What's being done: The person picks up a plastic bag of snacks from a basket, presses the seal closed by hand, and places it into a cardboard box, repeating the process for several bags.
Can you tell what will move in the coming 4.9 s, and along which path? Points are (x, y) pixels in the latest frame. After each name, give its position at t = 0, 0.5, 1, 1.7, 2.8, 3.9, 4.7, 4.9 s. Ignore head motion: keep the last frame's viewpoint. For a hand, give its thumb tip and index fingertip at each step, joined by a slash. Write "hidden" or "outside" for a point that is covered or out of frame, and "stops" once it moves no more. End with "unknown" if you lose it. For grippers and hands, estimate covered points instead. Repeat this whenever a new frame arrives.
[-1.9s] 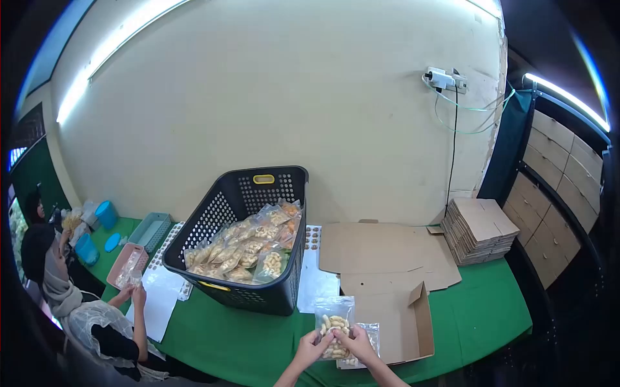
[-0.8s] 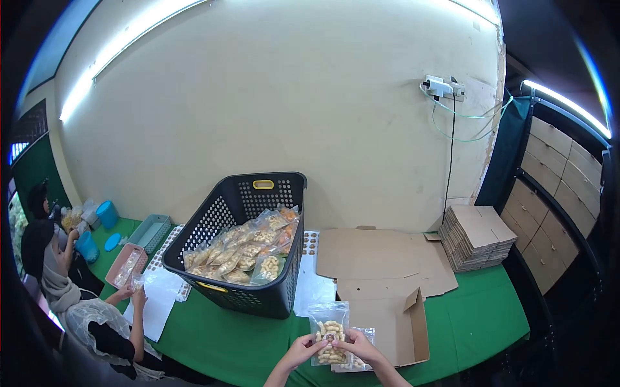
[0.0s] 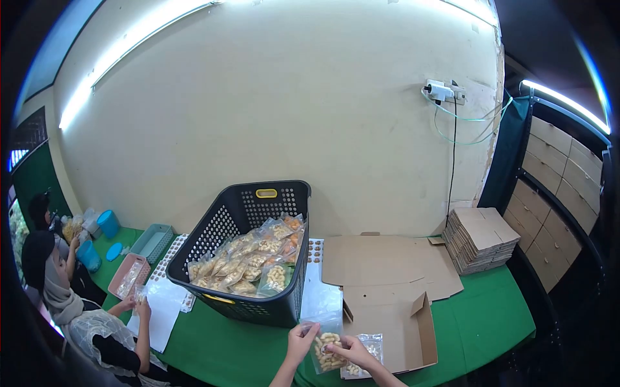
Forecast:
clear zip bag of pale snacks: (326, 346) (327, 350) (318, 342) (328, 344) (305, 346) (343, 344) (392, 329) (404, 331)
left hand: (317, 325)/(319, 327) (324, 338)/(325, 337) (309, 324)/(311, 330) (316, 323)/(314, 319) (300, 327)/(302, 329) (331, 359)/(327, 345) (373, 349)/(375, 354) (377, 352)/(378, 357)
right hand: (328, 348)/(329, 341) (331, 338)/(330, 338) (328, 338)/(330, 339) (345, 337)/(346, 340) (317, 343)/(322, 344) (370, 335)/(367, 333) (391, 345)/(384, 345) (399, 346)/(395, 347)

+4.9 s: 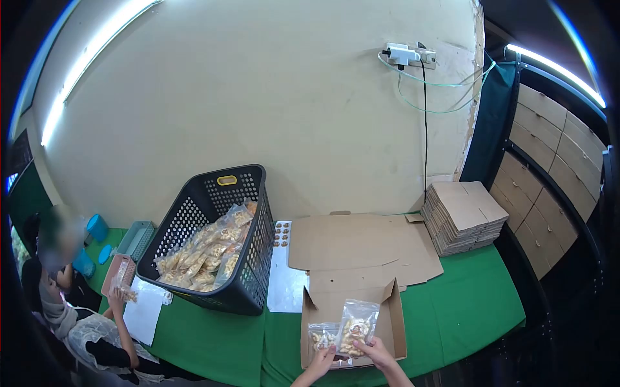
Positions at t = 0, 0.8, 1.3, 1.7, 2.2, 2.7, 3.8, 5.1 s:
clear zip bag of pale snacks: (356, 328) (347, 343) (346, 343) (337, 339) (354, 357) stops
clear zip bag of curled snacks: hidden hidden hidden hidden hidden hidden (180, 234) (326, 328)
left hand: (334, 346)/(338, 350) (336, 355)/(330, 339) (337, 357)/(329, 338) (324, 344)/(321, 334) (178, 296)/(176, 288) (187, 295)/(185, 288) (188, 293)/(185, 287) (328, 340)/(327, 337)
right hand: (354, 343)/(352, 342) (349, 357)/(363, 338) (347, 361)/(344, 339) (342, 350)/(343, 331) (238, 287)/(231, 282) (168, 264)/(161, 256) (193, 234)/(192, 229) (334, 334)/(334, 329)

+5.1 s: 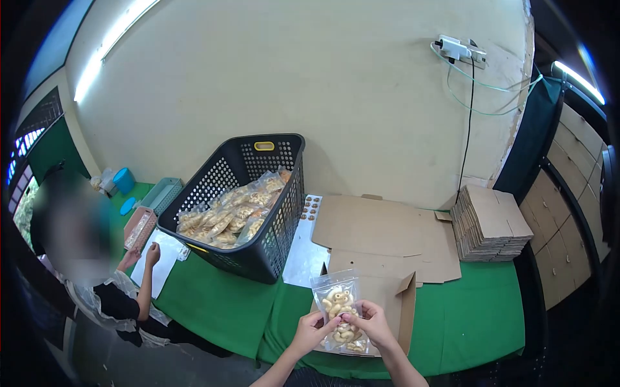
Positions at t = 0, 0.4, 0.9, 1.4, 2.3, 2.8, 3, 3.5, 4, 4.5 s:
clear zip bag of curled snacks: (339, 307) (347, 304) (369, 303) (359, 295) (358, 301) (352, 301) (355, 298) stops
left hand: (338, 320)/(337, 317) (342, 318)/(342, 313) (366, 316)/(363, 309) (357, 303)/(355, 297) (351, 312)/(349, 312) (345, 314)/(346, 311) (350, 314)/(349, 305) (350, 311)/(348, 304) (348, 299)/(346, 306) (349, 302)/(346, 310)
right hand: (346, 315)/(347, 309) (354, 313)/(353, 307) (375, 309)/(373, 308) (362, 305)/(359, 299) (356, 318)/(356, 306) (355, 315)/(353, 306) (355, 308)/(353, 301) (357, 305)/(355, 299) (357, 308)/(355, 300) (356, 302)/(352, 302)

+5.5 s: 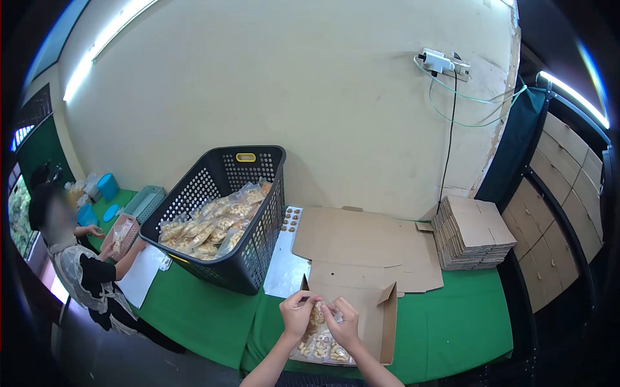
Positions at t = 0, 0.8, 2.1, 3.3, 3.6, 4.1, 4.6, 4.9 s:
clear zip bag of curled snacks: (319, 313) (314, 312) (316, 331) (340, 328) (333, 324) (332, 323) (365, 327) (356, 340)
left hand: (318, 295)/(317, 296) (308, 286)/(308, 289) (322, 327)/(315, 321) (335, 356)/(322, 325) (316, 341)/(313, 329) (311, 335)/(311, 344) (337, 356)/(337, 343) (338, 359)/(343, 334)
right hand: (324, 308)/(330, 311) (325, 314)/(324, 310) (323, 335)/(332, 333) (372, 318)/(366, 316) (371, 315)/(362, 315) (330, 334)/(323, 333) (363, 329)/(365, 325) (354, 345)/(365, 338)

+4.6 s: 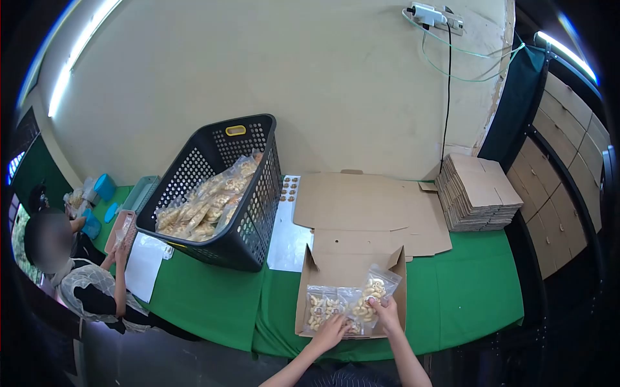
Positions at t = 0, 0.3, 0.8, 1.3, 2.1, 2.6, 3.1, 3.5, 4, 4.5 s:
clear zip bag of curled snacks: (374, 297) (366, 311) (365, 312) (362, 320) stops
clear zip bag of snacks with round sticker: hidden hidden hidden hidden hidden (172, 227) (174, 197) (256, 223) (304, 259) (339, 273)
left hand: (348, 329)/(347, 315) (350, 332)/(353, 305) (348, 333)/(351, 305) (241, 282)/(234, 273) (174, 236)/(178, 236) (179, 241)/(182, 237) (177, 240)/(179, 238) (167, 239)/(172, 236) (305, 271)/(302, 265) (338, 287)/(338, 280)
right hand: (373, 299)/(375, 294) (365, 316)/(375, 308) (361, 325)/(368, 301) (357, 307)/(365, 293) (156, 203)/(155, 203) (158, 225)/(163, 216) (180, 206)/(189, 183) (256, 248)/(263, 232) (307, 281)/(312, 268) (347, 285)/(346, 285)

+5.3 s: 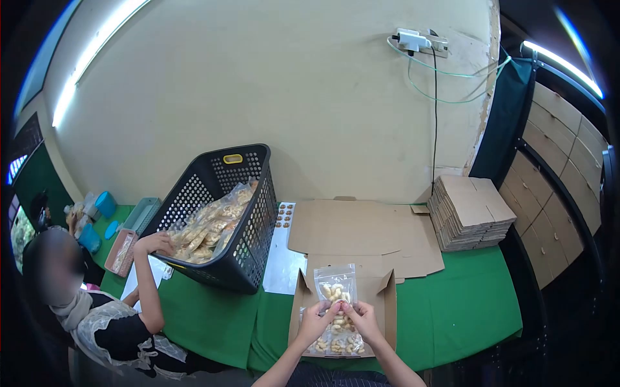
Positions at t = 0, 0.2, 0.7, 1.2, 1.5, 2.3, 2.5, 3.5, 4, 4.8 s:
clear zip bag of snacks with round sticker: (336, 297) (335, 299) (341, 307) (342, 313) (341, 311) (339, 311) (336, 310) (330, 319) (323, 316) (292, 310)
left hand: (337, 306)/(337, 307) (335, 307)/(334, 308) (336, 309)/(338, 312) (334, 314)/(336, 317) (337, 315)/(338, 315) (334, 321)/(336, 314) (332, 320)/(334, 313) (320, 299)/(321, 299) (318, 307)/(318, 306) (288, 289)/(290, 293)
right hand: (346, 306)/(342, 311) (345, 306)/(340, 312) (341, 312)/(339, 316) (347, 314)/(346, 324) (344, 313)/(340, 316) (343, 318)/(340, 319) (342, 316)/(337, 318) (332, 329)/(335, 314) (333, 315)/(336, 310) (303, 313)/(311, 313)

